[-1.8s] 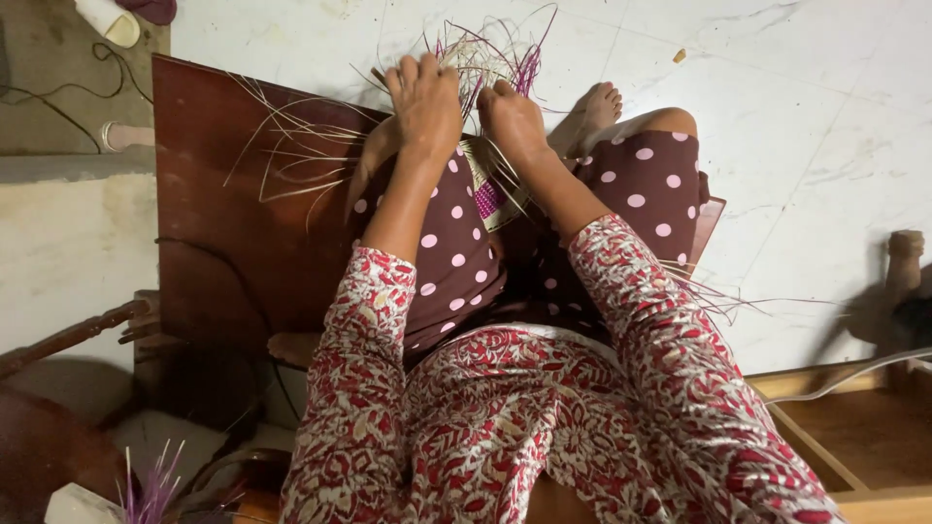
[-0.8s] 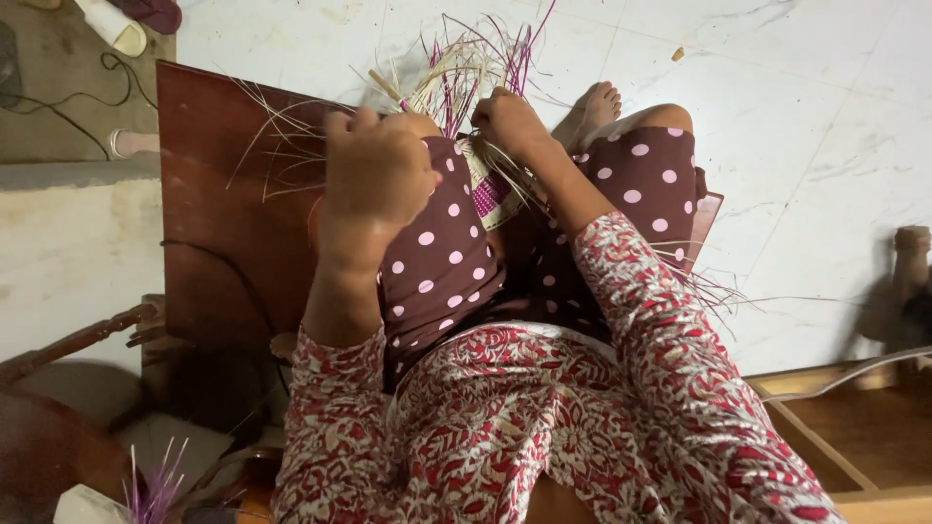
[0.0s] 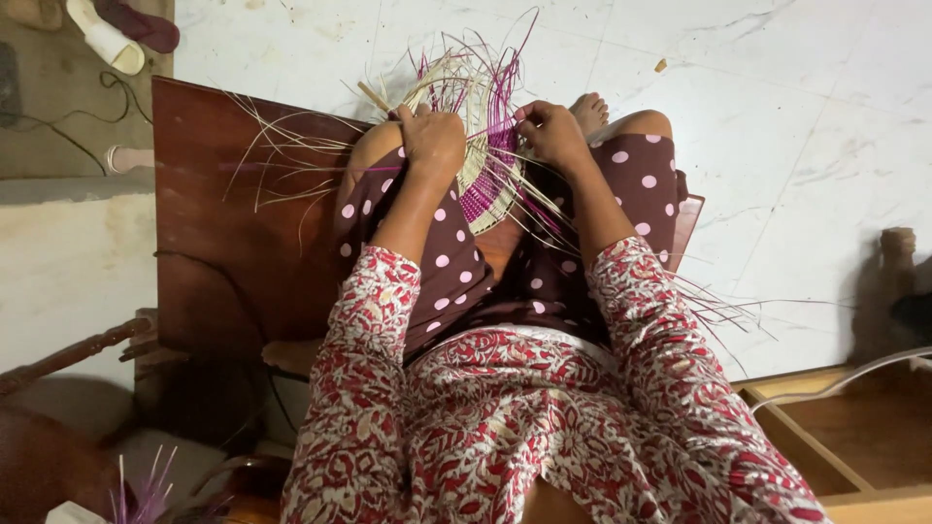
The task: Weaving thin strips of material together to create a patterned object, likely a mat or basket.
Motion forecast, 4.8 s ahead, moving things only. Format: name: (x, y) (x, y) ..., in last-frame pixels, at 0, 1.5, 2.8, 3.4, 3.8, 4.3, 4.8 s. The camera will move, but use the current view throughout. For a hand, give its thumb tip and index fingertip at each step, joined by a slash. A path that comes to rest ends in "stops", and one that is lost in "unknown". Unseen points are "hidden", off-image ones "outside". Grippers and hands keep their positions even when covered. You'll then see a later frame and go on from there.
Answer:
left hand: (449, 135)/(449, 140) (347, 199)/(344, 204) (492, 123)/(484, 120) (440, 86)/(446, 84) (454, 125)/(447, 118) (446, 95)/(444, 106) (452, 125)/(457, 132)
right hand: (519, 125)/(517, 120) (521, 131)/(517, 127) (516, 124)/(517, 125) (517, 125)/(519, 124) (517, 128)/(519, 128) (455, 127)/(456, 116) (432, 142)/(446, 143)

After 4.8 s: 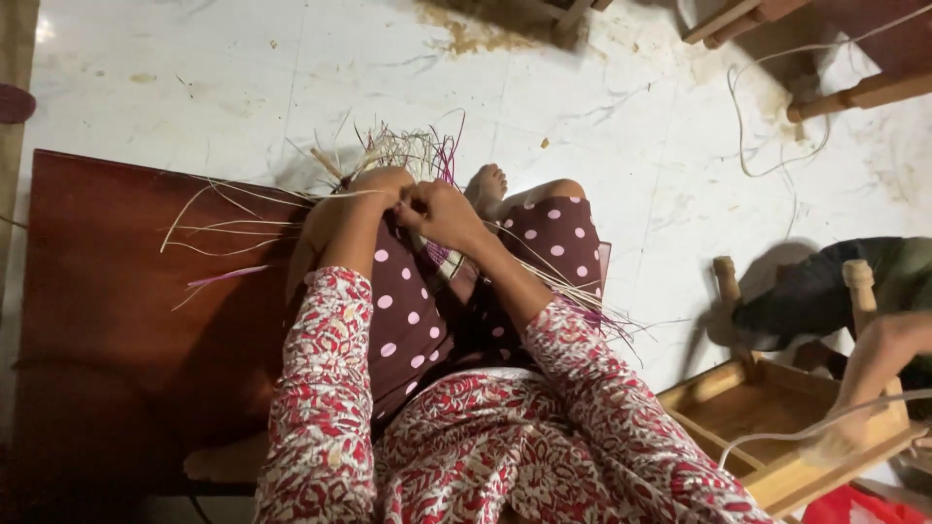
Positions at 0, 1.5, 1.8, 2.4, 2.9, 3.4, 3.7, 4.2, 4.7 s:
right hand: (395, 215)/(405, 215) (412, 211)/(417, 212) (404, 214)/(415, 222) (415, 223)/(427, 223) (422, 206)/(427, 215) (416, 203)/(424, 202) (409, 220)/(418, 218) (419, 221)/(428, 213) (416, 181)/(420, 191)

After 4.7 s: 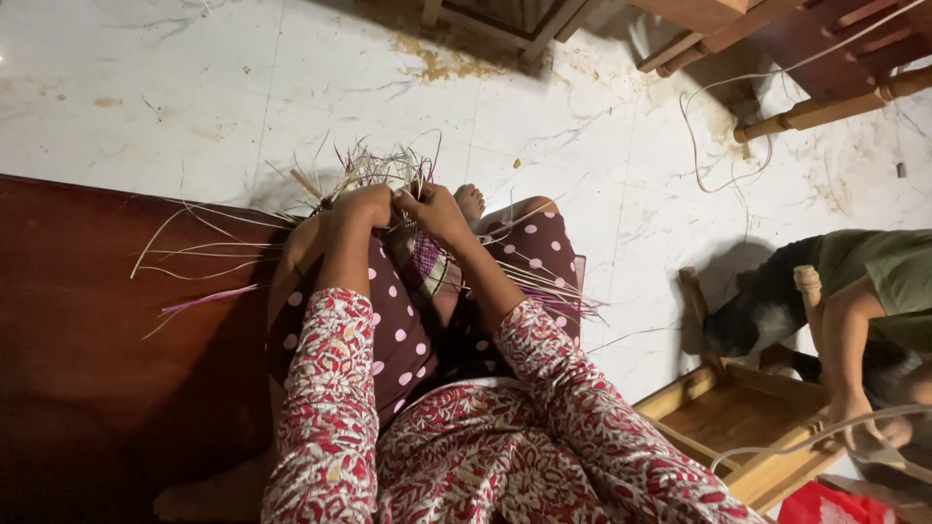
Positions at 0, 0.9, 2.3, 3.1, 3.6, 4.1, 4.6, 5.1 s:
right hand: (397, 199)/(401, 209) (403, 222)/(411, 224) (390, 227)/(407, 234) (396, 202)/(401, 214) (398, 212)/(414, 216) (386, 224)/(402, 237) (402, 234)/(413, 237) (408, 232)/(416, 229)

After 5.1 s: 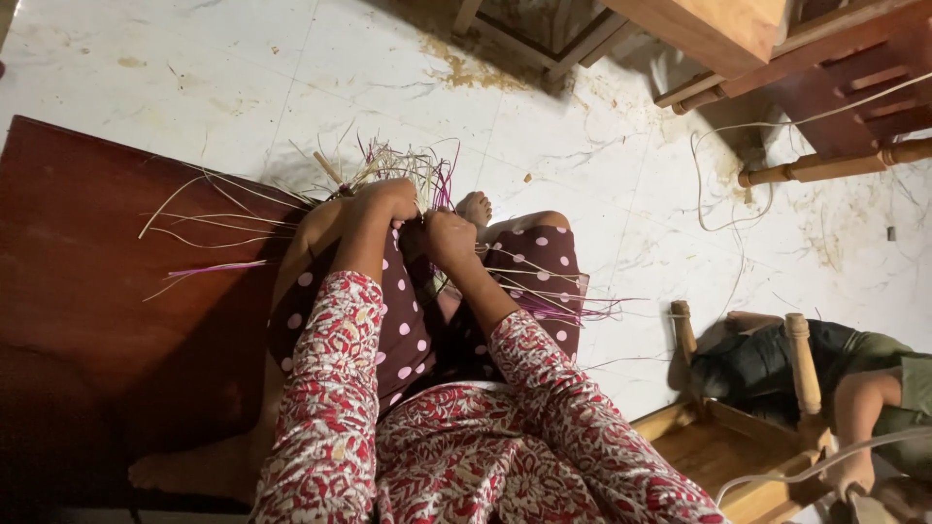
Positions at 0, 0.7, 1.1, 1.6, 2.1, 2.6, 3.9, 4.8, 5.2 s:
right hand: (423, 231)/(431, 229) (421, 229)/(429, 228) (422, 197)/(431, 210) (422, 215)/(436, 221) (411, 233)/(429, 237) (423, 215)/(430, 231) (421, 228)/(436, 234) (429, 207)/(445, 217) (411, 226)/(425, 248)

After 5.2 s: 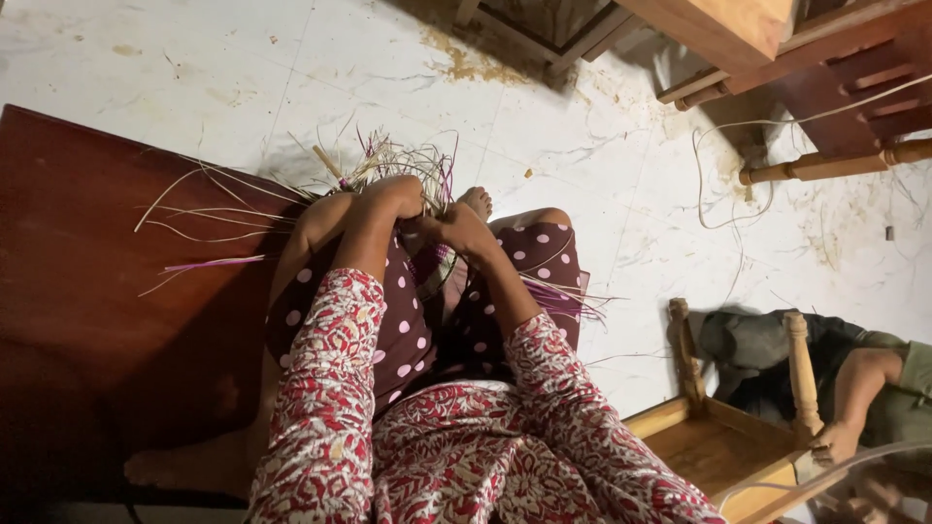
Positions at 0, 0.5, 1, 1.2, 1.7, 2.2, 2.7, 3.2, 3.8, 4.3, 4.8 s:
right hand: (412, 221)/(426, 243) (421, 224)/(434, 231) (427, 212)/(443, 217) (428, 206)/(446, 211) (412, 224)/(432, 234) (422, 224)/(433, 224) (431, 222)/(441, 222) (422, 220)/(439, 226) (422, 206)/(430, 212) (429, 212)/(444, 217) (422, 226)/(438, 238)

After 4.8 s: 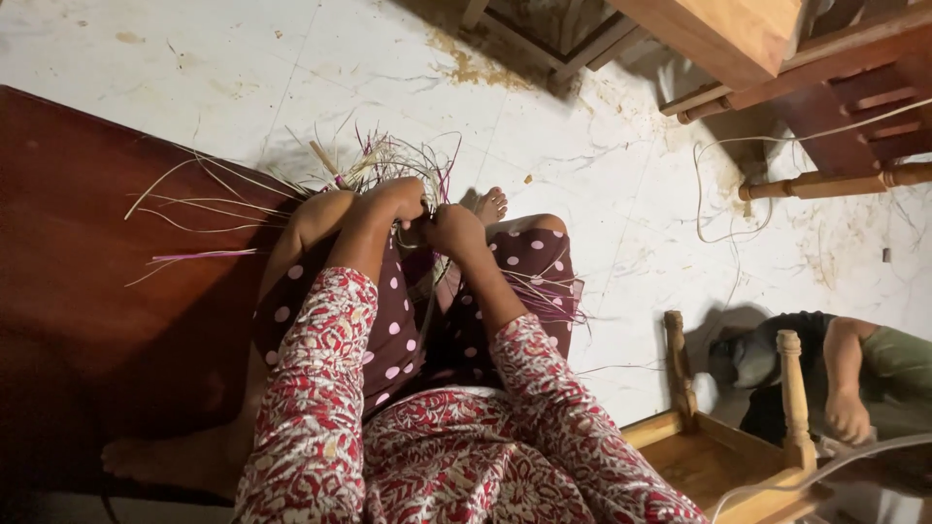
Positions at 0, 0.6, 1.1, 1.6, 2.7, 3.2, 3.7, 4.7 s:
right hand: (422, 227)/(438, 240) (428, 208)/(432, 218) (431, 210)/(445, 216) (420, 212)/(445, 226) (421, 230)/(440, 220) (430, 219)/(452, 215) (434, 210)/(449, 211) (433, 209)/(440, 212)

